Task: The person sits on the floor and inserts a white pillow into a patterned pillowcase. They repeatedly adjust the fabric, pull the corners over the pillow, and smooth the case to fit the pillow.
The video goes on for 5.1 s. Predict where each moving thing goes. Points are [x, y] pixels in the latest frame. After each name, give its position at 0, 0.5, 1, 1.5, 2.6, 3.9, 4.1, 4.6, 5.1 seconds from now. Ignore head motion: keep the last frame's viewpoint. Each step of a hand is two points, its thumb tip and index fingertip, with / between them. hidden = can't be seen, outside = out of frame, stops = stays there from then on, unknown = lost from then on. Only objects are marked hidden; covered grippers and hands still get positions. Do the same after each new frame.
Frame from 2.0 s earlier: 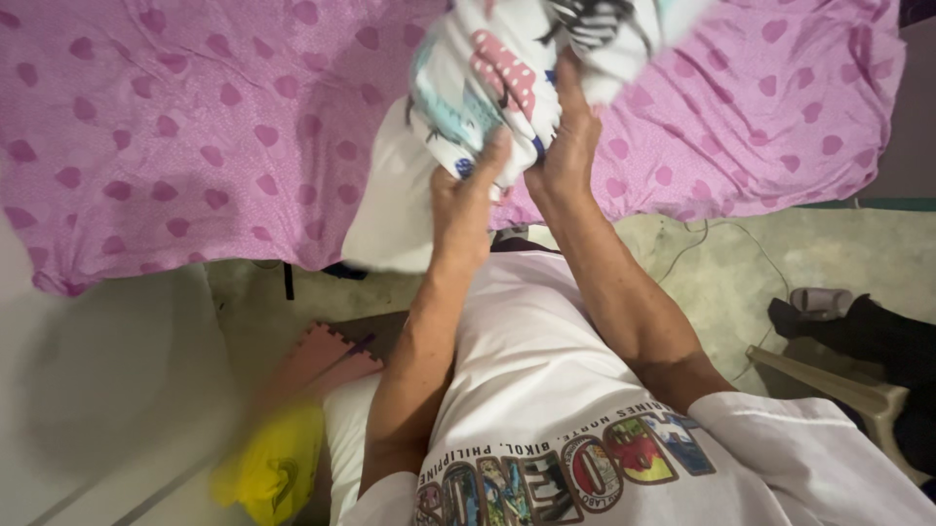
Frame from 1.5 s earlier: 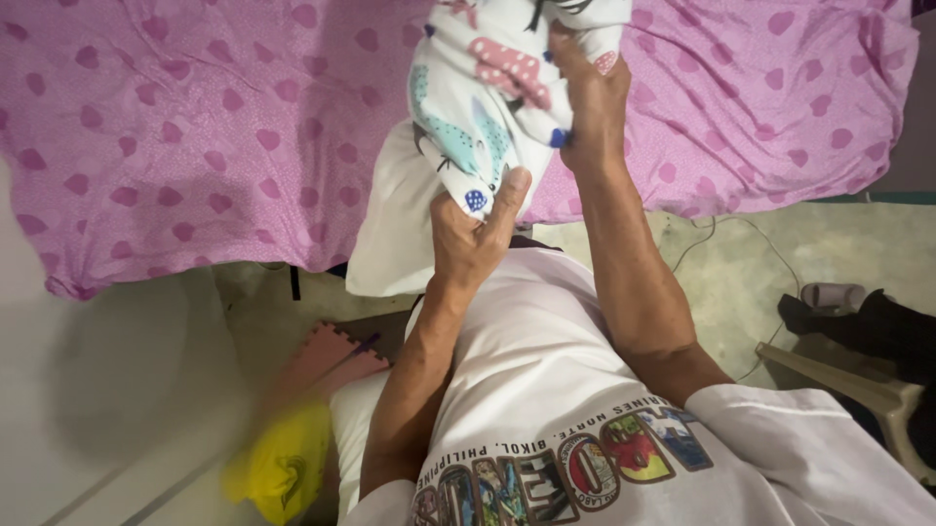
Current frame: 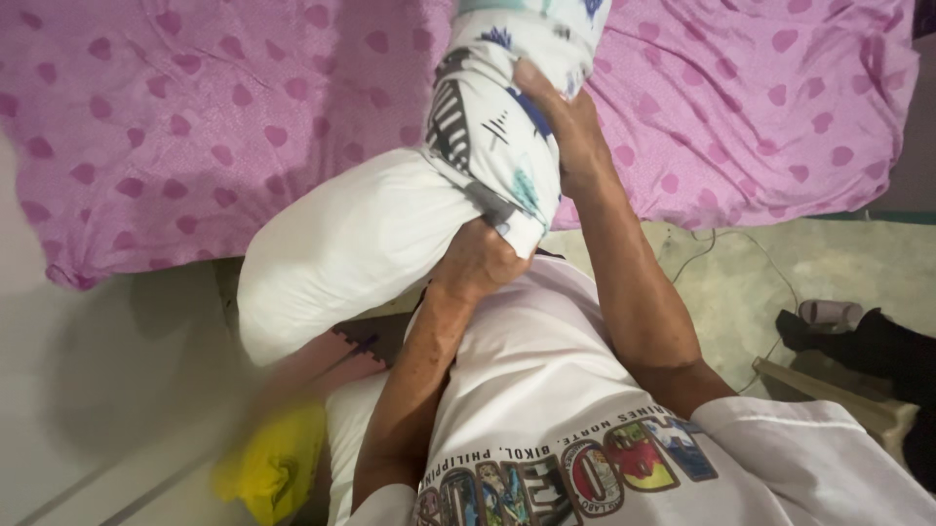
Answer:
white pillow: [351, 248] [366, 271] [382, 272] [397, 273] [320, 177] hidden hidden hidden [464, 253]
patterned pillowcase: [505, 105] [500, 106] [532, 119] [525, 117] [499, 86] [530, 83] [534, 89] [504, 91] [498, 102]
left hand: [526, 224]/[534, 213] [397, 167]/[399, 138] [416, 193]/[429, 191] [404, 204]/[413, 196] [478, 185]/[463, 167] [422, 116]/[419, 112] [388, 128]/[406, 108] [407, 164]/[409, 149] [404, 162]/[399, 143]
right hand: [532, 73]/[517, 66] [534, 112]/[532, 76] [641, 36]/[635, 9] [598, 87]/[583, 56] [519, 97]/[491, 84] [553, 112]/[564, 66] [572, 114]/[562, 69] [538, 139]/[521, 94] [536, 138]/[516, 92]

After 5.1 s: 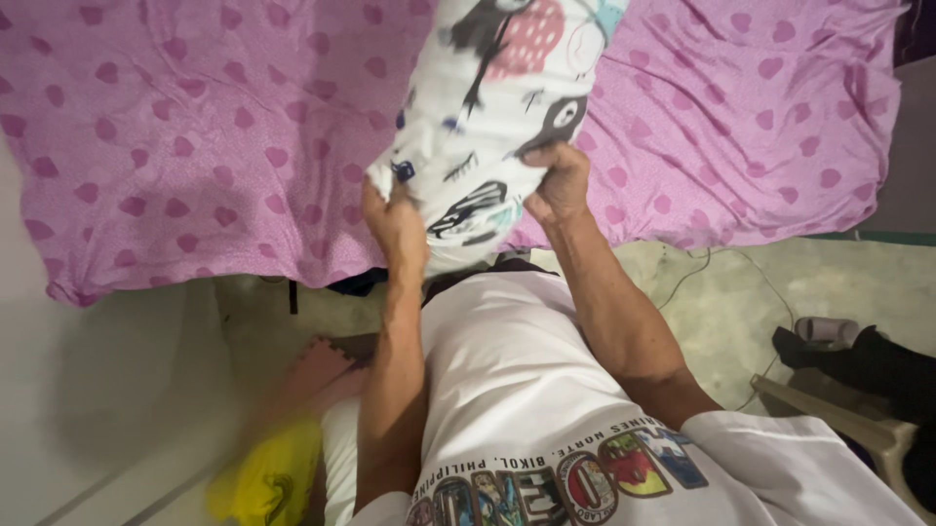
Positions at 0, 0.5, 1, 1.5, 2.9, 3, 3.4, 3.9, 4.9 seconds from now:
white pillow: [461, 263] [335, 200] [344, 208] hidden [438, 252] [457, 246] [481, 247] [480, 257] [489, 242]
patterned pillowcase: [494, 117] [474, 98] [514, 97] [520, 95] [517, 90] [501, 91] [481, 93] [471, 81] [513, 81]
left hand: [403, 174]/[398, 156] [467, 211]/[466, 194] [444, 164]/[444, 152] [381, 171]/[385, 156] [404, 144]/[363, 111] [430, 152]/[399, 112] [472, 152]/[459, 129] [484, 100]/[473, 95] [468, 211]/[396, 96]
right hand: [531, 152]/[511, 108] [509, 91]/[512, 82] [499, 153]/[493, 115] [536, 140]/[540, 82] [514, 180]/[513, 116] [511, 172]/[506, 113] [525, 119]/[505, 74] [509, 132]/[503, 58] [593, 26]/outside

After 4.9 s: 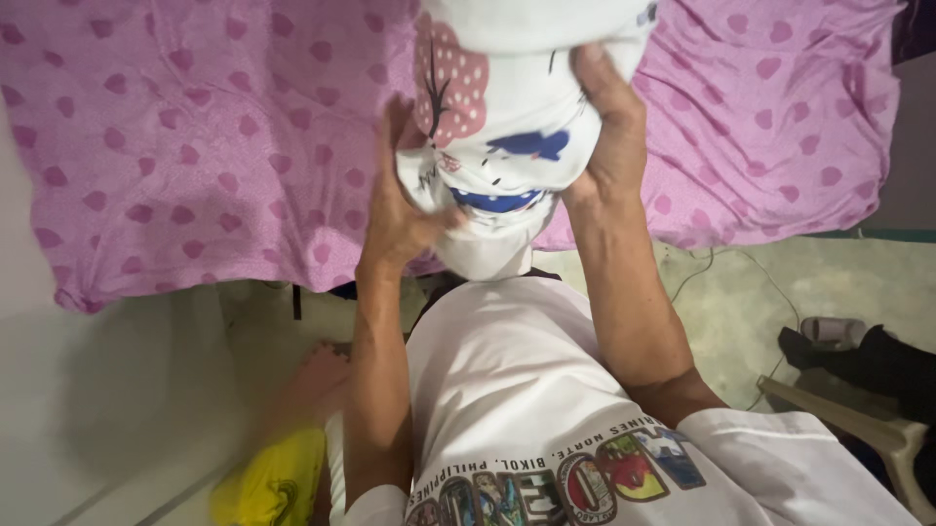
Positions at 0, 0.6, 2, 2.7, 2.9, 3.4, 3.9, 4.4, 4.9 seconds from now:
white pillow: [486, 248] [489, 229] [503, 254] [503, 236] [501, 218] [482, 228] [482, 241] [469, 262] [468, 269]
patterned pillowcase: [509, 95] [386, 91] [409, 94] [442, 106] [451, 87] [450, 58] [417, 66] [411, 94] [399, 113]
left hand: [465, 217]/[397, 108] [391, 179]/[379, 148] [473, 145]/[465, 136] [438, 191]/[437, 163] [410, 168]/[395, 139] [403, 110]/[395, 77] [409, 109]/[411, 89] [386, 138]/[391, 116] [369, 132]/[355, 113]
right hand: [584, 44]/[565, 11] [489, 188]/[502, 74] [464, 164]/[480, 92] [494, 124]/[507, 119] [515, 98]/[521, 97] [517, 93]/[496, 84] [483, 96]/[485, 82] [444, 152]/[463, 147] [446, 179]/[463, 175]

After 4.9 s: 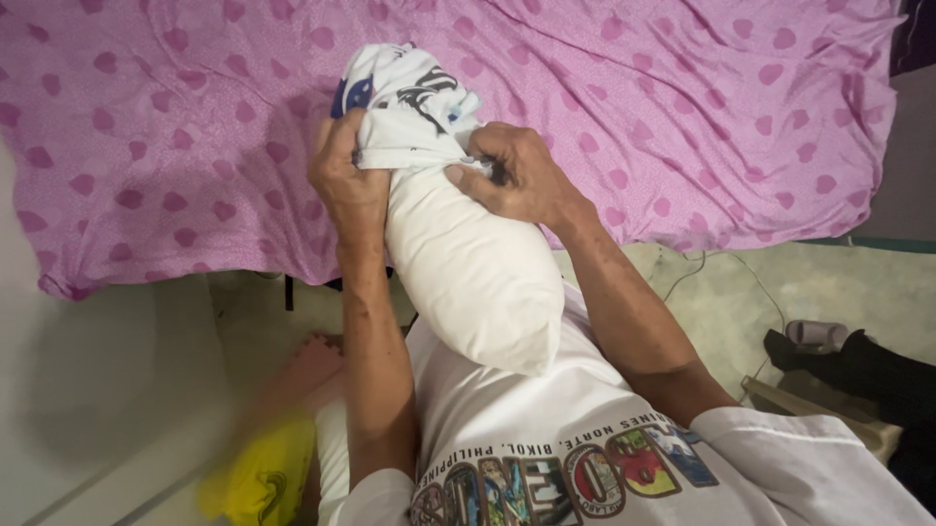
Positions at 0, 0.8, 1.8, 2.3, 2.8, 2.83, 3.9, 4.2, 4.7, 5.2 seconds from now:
white pillow: [475, 266] [491, 269] [488, 298] [484, 281] [497, 279] [497, 278] [479, 236] [484, 271] [495, 281] [490, 305]
patterned pillowcase: [409, 105] [398, 80] [455, 114] [444, 108] [467, 120] [467, 119] [422, 45] [356, 68] [384, 81] [440, 114]
left hand: [378, 124]/[364, 105] [431, 138]/[405, 63] [402, 184]/[383, 168] [406, 165]/[408, 153] [448, 193]/[455, 182] [449, 190]/[456, 179] [389, 74]/[380, 62] [395, 85]/[390, 66] [413, 99]/[392, 82] [431, 166]/[390, 153]
right hand: [456, 174]/[473, 170] [448, 99]/[437, 67] [452, 229]/[476, 217] [460, 192]/[467, 163] [488, 201]/[484, 182] [493, 198]/[486, 173] [492, 132]/[492, 111] [494, 168]/[490, 125] [460, 193]/[464, 114] [480, 190]/[512, 200]

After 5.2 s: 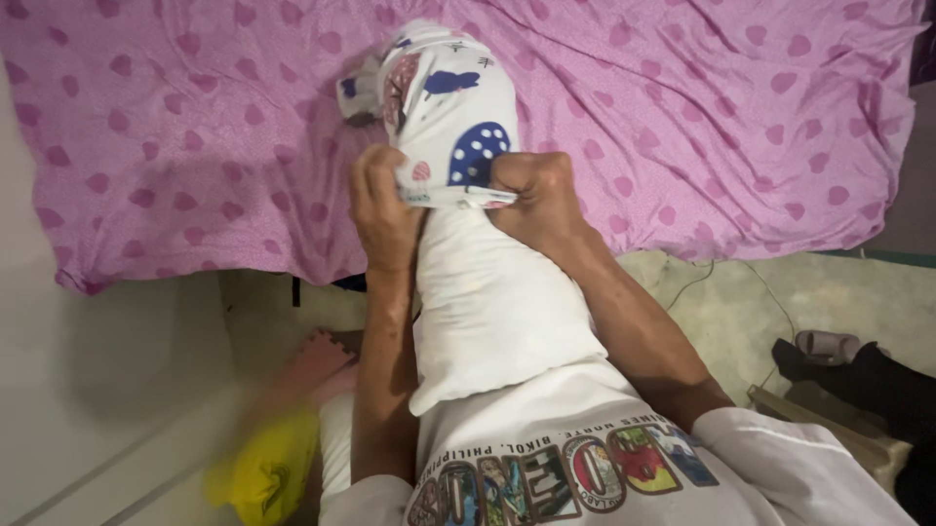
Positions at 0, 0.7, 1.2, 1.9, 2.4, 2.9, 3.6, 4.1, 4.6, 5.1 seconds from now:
white pillow: [494, 307] [489, 310] [497, 274] [503, 324] [512, 318] [506, 315] [497, 288] [513, 311] [521, 296] [530, 305]
patterned pillowcase: [446, 117] [456, 128] [397, 68] [406, 100] [469, 144] [471, 138] [410, 108] [457, 121] [484, 132] [412, 171]
left hand: [438, 168]/[397, 155] [431, 189]/[442, 183] [369, 133]/[363, 104] [411, 141]/[392, 155] [435, 218]/[403, 191] [424, 194]/[416, 176] [398, 131]/[404, 107] [460, 173]/[431, 162] [421, 234]/[427, 193] [447, 250]/[456, 222]
right hand: [485, 192]/[518, 203] [486, 201]/[505, 207] [505, 165]/[504, 147] [482, 204]/[500, 202] [513, 220]/[553, 227] [525, 226]/[548, 237] [456, 256]/[501, 119] [489, 192]/[521, 200] [515, 197]/[540, 211] [485, 200]/[504, 195]

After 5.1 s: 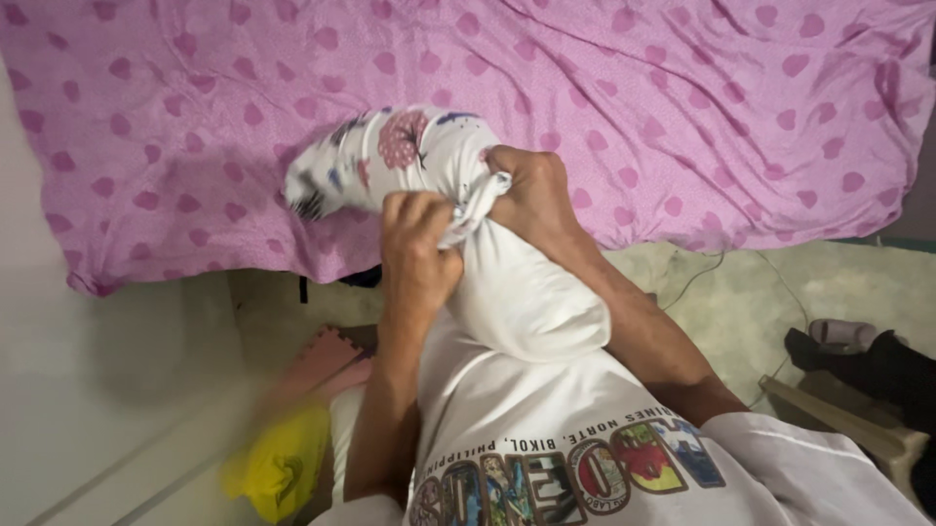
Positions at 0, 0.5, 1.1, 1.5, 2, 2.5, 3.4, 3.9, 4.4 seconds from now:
white pillow: [526, 295] [535, 295] [528, 270] [543, 271] [558, 290] [542, 275] [528, 268] [525, 271] [548, 240]
patterned pillowcase: [402, 161] [398, 145] [375, 158] [405, 143] [400, 132] [404, 112] [463, 87] [450, 117] [452, 110]
left hand: [441, 241]/[449, 212] [508, 244]/[470, 204] [475, 244]/[443, 236] [459, 237]/[435, 204] [470, 262]/[445, 262] [431, 205]/[400, 169] [452, 207]/[422, 163] [419, 197]/[405, 164] [428, 208]/[430, 170]
right hand: [478, 189]/[498, 183] [480, 197]/[507, 173] [520, 189]/[498, 172] [519, 174]/[493, 149] [541, 205]/[515, 176] [527, 162]/[498, 121] [452, 175]/[453, 149] [476, 176]/[455, 155] [522, 170]/[494, 173]

